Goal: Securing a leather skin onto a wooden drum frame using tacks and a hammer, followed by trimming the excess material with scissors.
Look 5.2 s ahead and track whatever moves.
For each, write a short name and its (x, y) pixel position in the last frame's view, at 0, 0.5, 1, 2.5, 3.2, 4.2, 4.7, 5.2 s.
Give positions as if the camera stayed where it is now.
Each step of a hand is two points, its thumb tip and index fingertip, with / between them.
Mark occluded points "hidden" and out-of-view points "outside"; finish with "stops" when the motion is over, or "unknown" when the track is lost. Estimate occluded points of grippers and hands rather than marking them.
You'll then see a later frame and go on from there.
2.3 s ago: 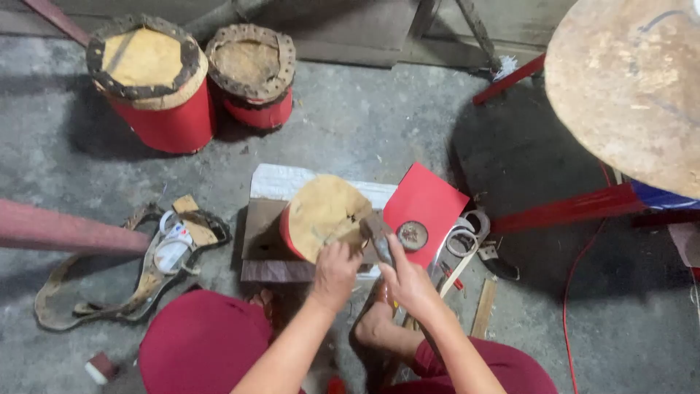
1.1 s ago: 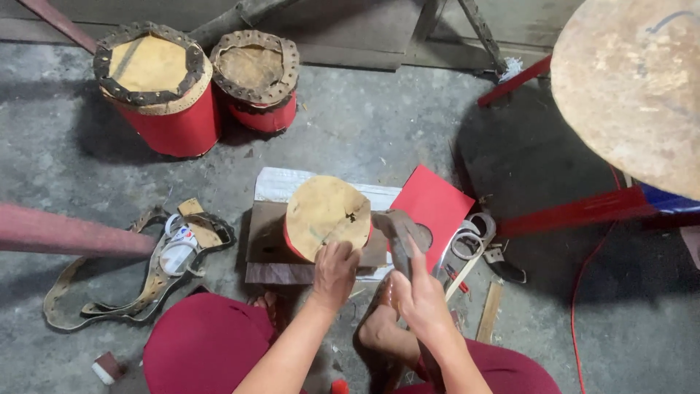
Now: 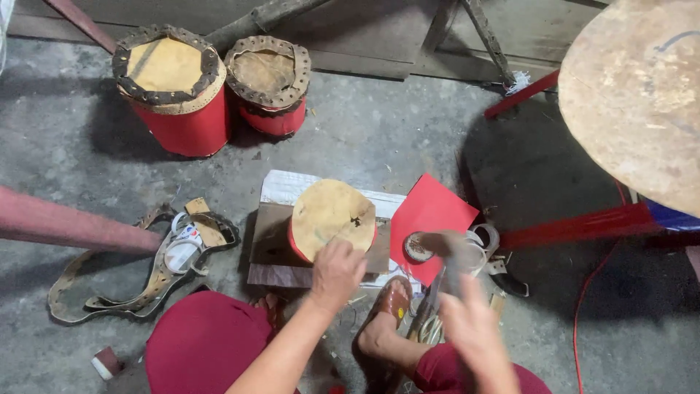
small red drum with loose-edged leather skin: (332, 220) (332, 224) (328, 223) (332, 221) (330, 220) (374, 215) (356, 209) (356, 209)
large metal scissors: (428, 317) (428, 317) (428, 317) hidden (420, 327) (459, 326) (411, 245) (407, 270)
left hand: (356, 250)/(350, 261) (313, 196)/(306, 183) (297, 205)/(286, 217) (319, 187)/(318, 183) (327, 190)/(321, 178) (382, 235)/(385, 222) (439, 241)/(439, 238) (460, 336)/(436, 317)

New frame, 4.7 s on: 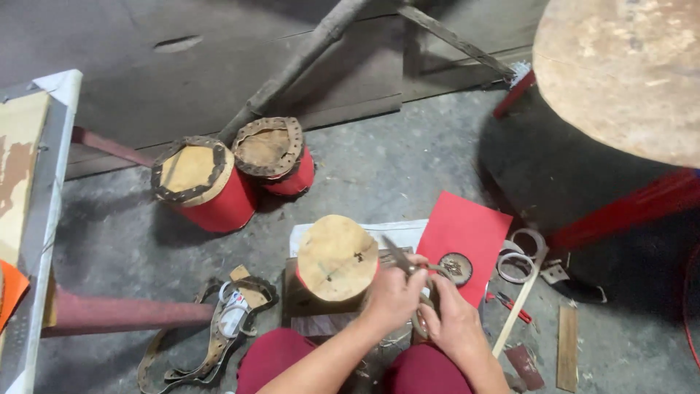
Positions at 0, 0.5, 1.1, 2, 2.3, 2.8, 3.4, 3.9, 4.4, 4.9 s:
large metal scissors: (413, 276) (427, 298) (394, 274) (390, 264) (393, 262) (392, 263) (389, 259) (391, 251) stops
left hand: (421, 270)/(428, 265) (369, 373)/(367, 355) (365, 295)/(367, 256) (364, 287)/(369, 258) (366, 278)/(366, 259) (321, 256)/(313, 244) (325, 259)/(315, 248) stops
right hand: (423, 308)/(427, 279) (417, 304)/(425, 280) (392, 291)/(401, 278) (383, 279)/(401, 274) (394, 278)/(401, 272) (392, 283)/(399, 278) (389, 280)/(398, 274) (393, 264)/(398, 260) (391, 268)/(398, 262) (390, 269)/(397, 265)

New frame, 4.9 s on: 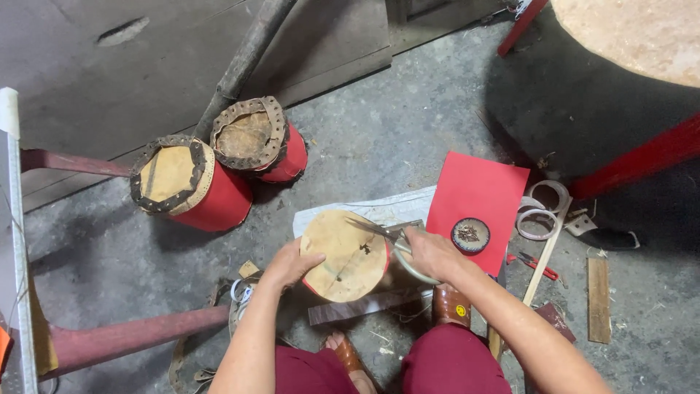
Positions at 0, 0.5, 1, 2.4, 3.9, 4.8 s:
large metal scissors: (393, 235) (389, 229) (393, 230) (396, 216) (424, 303) (410, 276)
left hand: (328, 257)/(316, 243) (328, 258)/(316, 242) (330, 257)/(317, 239) (326, 257)/(313, 240) (403, 288)/(383, 251) (405, 294)/(387, 255)
right hand: (399, 258)/(406, 250) (386, 246)/(398, 239) (400, 244)/(408, 239) (377, 230)/(380, 217) (419, 313)/(416, 312) (398, 297)/(409, 288)

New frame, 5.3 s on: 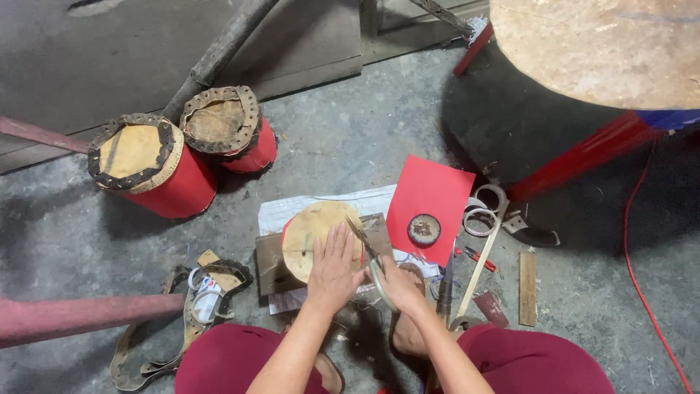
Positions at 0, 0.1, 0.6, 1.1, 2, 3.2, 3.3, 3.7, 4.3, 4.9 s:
large metal scissors: (371, 254) (371, 254) (370, 249) (371, 250) (374, 240) (375, 227) (374, 227) (378, 229) (381, 220) (376, 217)
right hand: (368, 274)/(373, 274) (368, 275)/(373, 274) (365, 268)/(371, 268) (361, 270)/(370, 269) (372, 255)/(378, 255) (366, 245)/(373, 239) (372, 239)/(378, 237) (370, 244)/(377, 242) (376, 235)/(387, 231) (374, 232)/(383, 226)

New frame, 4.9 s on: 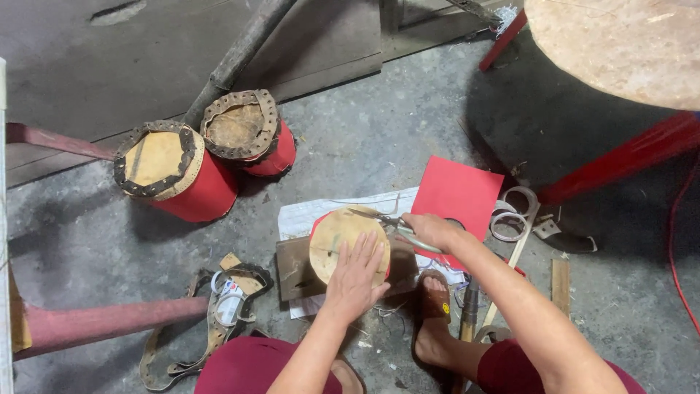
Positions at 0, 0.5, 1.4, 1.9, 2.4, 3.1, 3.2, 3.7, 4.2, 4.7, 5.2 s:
large metal scissors: (396, 224) (391, 220) (387, 209) (386, 211) (382, 209) (377, 206) (379, 206) (374, 206) (374, 207) (401, 221) (410, 213)
left hand: (390, 286)/(383, 245) (390, 287)/(384, 246) (387, 289)/(385, 248) (388, 290)/(387, 248) (385, 289)/(387, 248) (383, 291)/(387, 248) (382, 290)/(386, 249) (383, 292)/(388, 248) (383, 293)/(388, 248) (338, 235)/(326, 216) (314, 233)/(319, 219)
right hand: (394, 240)/(403, 233) (390, 234)/(399, 229) (392, 225)/(406, 212) (390, 223)/(404, 214) (386, 223)/(396, 211) (388, 219)/(396, 207) (394, 217)/(398, 209) (384, 223)/(387, 210) (383, 219)/(395, 211) (402, 237)/(408, 232) (380, 231)/(374, 212)

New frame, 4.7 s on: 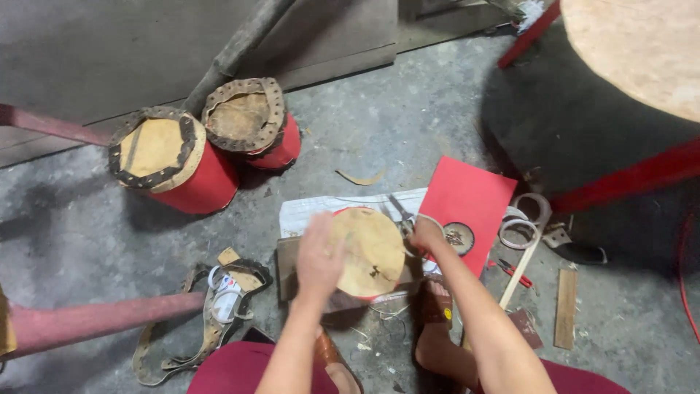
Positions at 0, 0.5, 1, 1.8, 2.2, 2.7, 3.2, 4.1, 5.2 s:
small red drum with loose-edged leather skin: (363, 253) (357, 250) (347, 265) (339, 264) (340, 266) (342, 268) (336, 262) stops
left hand: (344, 237)/(332, 216) (318, 232)/(323, 218) (312, 246)/(311, 229) (376, 275)/(367, 236) (376, 286)/(367, 241) (356, 274)/(354, 241) (363, 296)/(359, 265) (374, 281)/(356, 277) (375, 298)/(373, 267)
right hand: (406, 237)/(413, 231) (387, 232)/(381, 212) (382, 244)/(374, 220) (377, 285)/(374, 268) (364, 305)/(371, 277) (383, 293)/(377, 279) (358, 294)/(360, 292) (383, 281)/(374, 277) (379, 257)/(374, 247)

